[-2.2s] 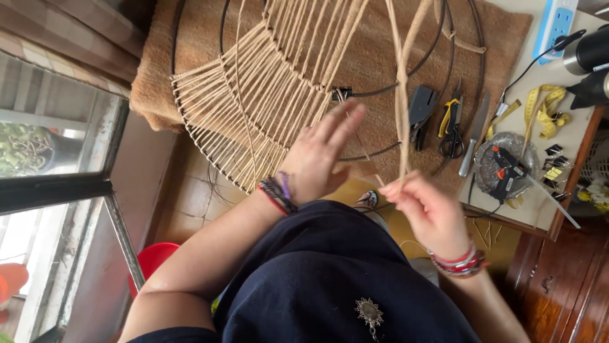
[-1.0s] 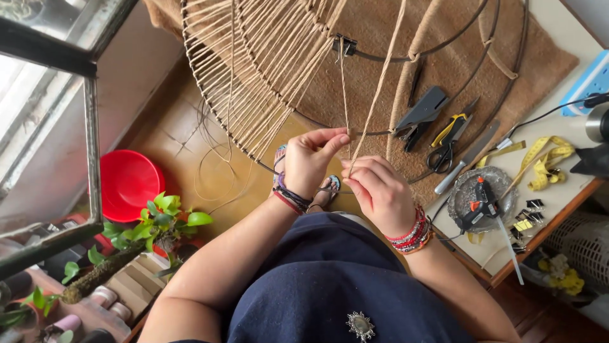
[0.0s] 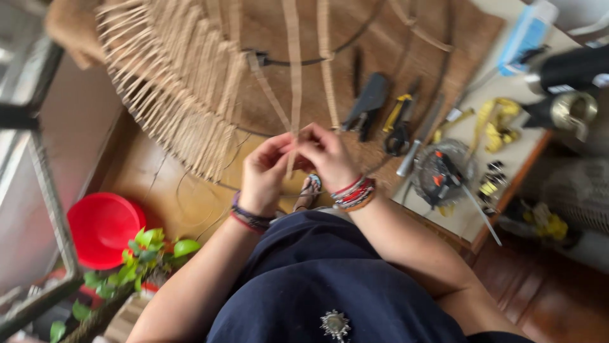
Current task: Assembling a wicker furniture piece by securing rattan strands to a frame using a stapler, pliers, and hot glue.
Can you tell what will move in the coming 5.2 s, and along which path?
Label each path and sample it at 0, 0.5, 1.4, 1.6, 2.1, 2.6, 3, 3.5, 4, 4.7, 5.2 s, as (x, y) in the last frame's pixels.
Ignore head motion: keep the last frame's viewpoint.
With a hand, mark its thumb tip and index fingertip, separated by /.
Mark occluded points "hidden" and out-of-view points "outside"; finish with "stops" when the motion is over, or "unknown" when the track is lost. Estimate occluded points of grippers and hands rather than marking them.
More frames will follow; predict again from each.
black-handled scissors: (398, 135) (398, 132) (325, 176) (319, 172) (317, 173) (350, 150) (377, 140) stops
black hot glue gun: (444, 174) (444, 174) (444, 174) (444, 174) (444, 174) (444, 174) (444, 174) (445, 175) (442, 164) (356, 131) (351, 131)
long tan rattan strand: (292, 148) (293, 159) (306, 156) (306, 156) (306, 157) (304, 154) (297, 147) (280, 149) (293, 142) (293, 145) (291, 146)
right hand: (291, 142)/(297, 146) (389, 147)/(408, 134) (318, 203)/(320, 176) (314, 196)/(318, 173) (309, 191)/(316, 173) (343, 168)/(351, 147) (372, 152)/(373, 143) (428, 185)/(444, 189) (440, 173)/(438, 180) (360, 146)/(376, 128) (355, 144)/(374, 128)

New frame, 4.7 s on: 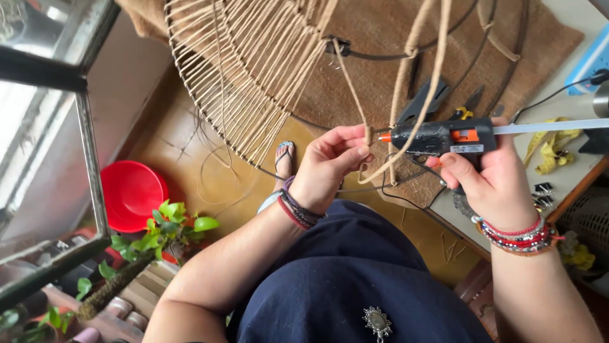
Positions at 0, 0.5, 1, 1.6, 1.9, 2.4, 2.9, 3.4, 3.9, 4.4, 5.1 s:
black hot glue gun: (447, 138) (438, 137) (437, 137) (435, 136) (432, 134) (430, 134) (428, 136) (429, 146) (500, 149) (484, 196) (484, 190)
long tan rattan strand: (367, 143) (366, 144) (367, 145) (365, 145) (365, 145) (363, 145) (362, 144) (363, 144) (361, 149) (343, 142) (357, 150)
left hand: (365, 150)/(366, 132) (363, 152)/(366, 133) (362, 153)/(366, 133) (362, 154)/(366, 133) (361, 153)/(364, 134) (358, 153)/(363, 133) (357, 153)/(361, 133) (359, 154)/(362, 133) (363, 156)/(353, 120) (349, 144)/(349, 132) (352, 153)/(357, 136)
right hand: (446, 154)/(467, 138) (439, 152)/(463, 137) (436, 153)/(460, 136) (432, 153)/(459, 136) (428, 148)/(459, 132) (426, 152)/(458, 126) (425, 153)/(461, 128) (429, 164)/(460, 137) (501, 160)/(487, 156) (489, 198)/(476, 197) (354, 175)/(348, 172)

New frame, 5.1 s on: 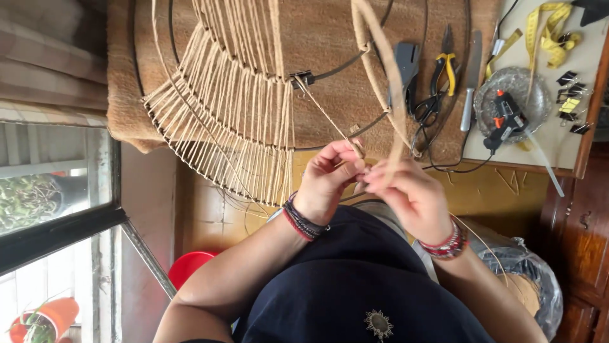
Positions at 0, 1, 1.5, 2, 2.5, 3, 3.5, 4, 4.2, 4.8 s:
long tan rattan strand: (364, 162) (359, 177) (354, 182) (356, 189) (355, 186) (363, 172) (377, 170) (287, 138) outside outside
left hand: (362, 164)/(357, 147) (351, 161)/(363, 154) (343, 164)/(351, 147) (326, 159)/(352, 151) (353, 157)/(350, 188) (322, 156)/(330, 189) (293, 128)/(302, 112) outside outside outside
right hand: (373, 186)/(366, 188) (393, 190)/(380, 194) (383, 194)/(373, 200) (383, 198)/(373, 203) (378, 169)/(373, 161) (352, 162)/(358, 162) (334, 178)/(325, 190) (303, 115)/(286, 121) (342, 6)/outside outside

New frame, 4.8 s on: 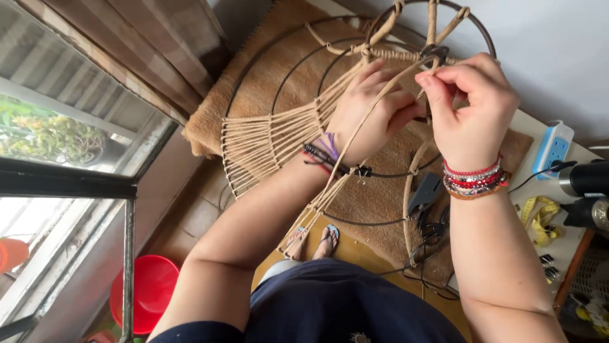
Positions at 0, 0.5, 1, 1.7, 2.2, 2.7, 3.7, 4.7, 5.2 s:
black binder clip: (363, 171) (365, 176) (406, 194) (451, 141) stops
long tan rattan strand: (404, 73) (407, 122) (401, 118) (386, 146) (385, 155) (370, 163) (384, 219) (400, 210) (359, 224)
left hand: (423, 106)/(411, 110) (435, 110)/(419, 111) (432, 103)/(419, 107) (395, 127)/(400, 129) (388, 186)/(380, 186) (426, 89)/(391, 97) (359, 217)/(356, 225) (354, 229)/(343, 214) (358, 232)/(349, 226)
right hand: (424, 69)/(429, 79) (360, 185)/(355, 186) (410, 206)/(403, 207) (475, 150)/(468, 147) (387, 151)/(388, 144) (394, 134)/(389, 141) (463, 181)/(428, 159) (394, 251)/(375, 226) (370, 244)/(365, 250)

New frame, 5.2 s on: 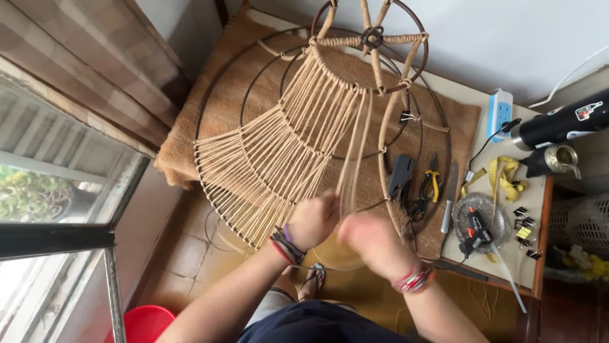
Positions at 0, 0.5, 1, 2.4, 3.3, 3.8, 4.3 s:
long tan rattan strand: (344, 205) (334, 204) (360, 170) (353, 174) (370, 138) (354, 189) (363, 196)
left hand: (344, 211)/(335, 208) (335, 206)/(330, 208) (342, 196)/(334, 196) (328, 205)/(321, 187) (355, 171)/(372, 174) (359, 146)/(390, 156) (338, 180)/(361, 175)
right hand: (359, 222)/(356, 228) (338, 223)/(340, 225) (360, 180)/(346, 182) (363, 181)/(352, 185) (391, 140)/(361, 135) (341, 231)/(338, 236) (356, 229)/(355, 236)

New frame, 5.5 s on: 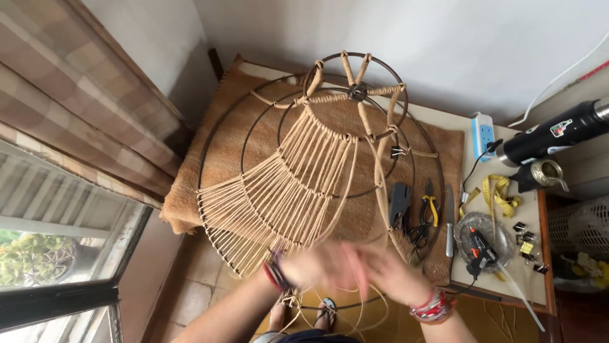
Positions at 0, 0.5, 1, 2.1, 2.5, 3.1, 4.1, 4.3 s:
long tan rattan strand: (333, 229) (349, 241) (351, 262) (363, 281) (305, 258) (333, 201) (346, 198) (336, 214)
left hand: (333, 271)/(342, 280) (319, 316)/(323, 312) (347, 263)/(363, 261) (335, 298)/(352, 282) (297, 236)/(296, 222) (330, 210)/(342, 217) (350, 198)/(356, 194) (329, 214)/(340, 209)
right hand: (366, 267)/(364, 270) (379, 255)/(356, 250) (359, 281)/(356, 293) (382, 292)/(394, 304) (363, 222)/(351, 216) (335, 197)/(341, 197) (344, 182)/(342, 180) (362, 212)/(354, 212)

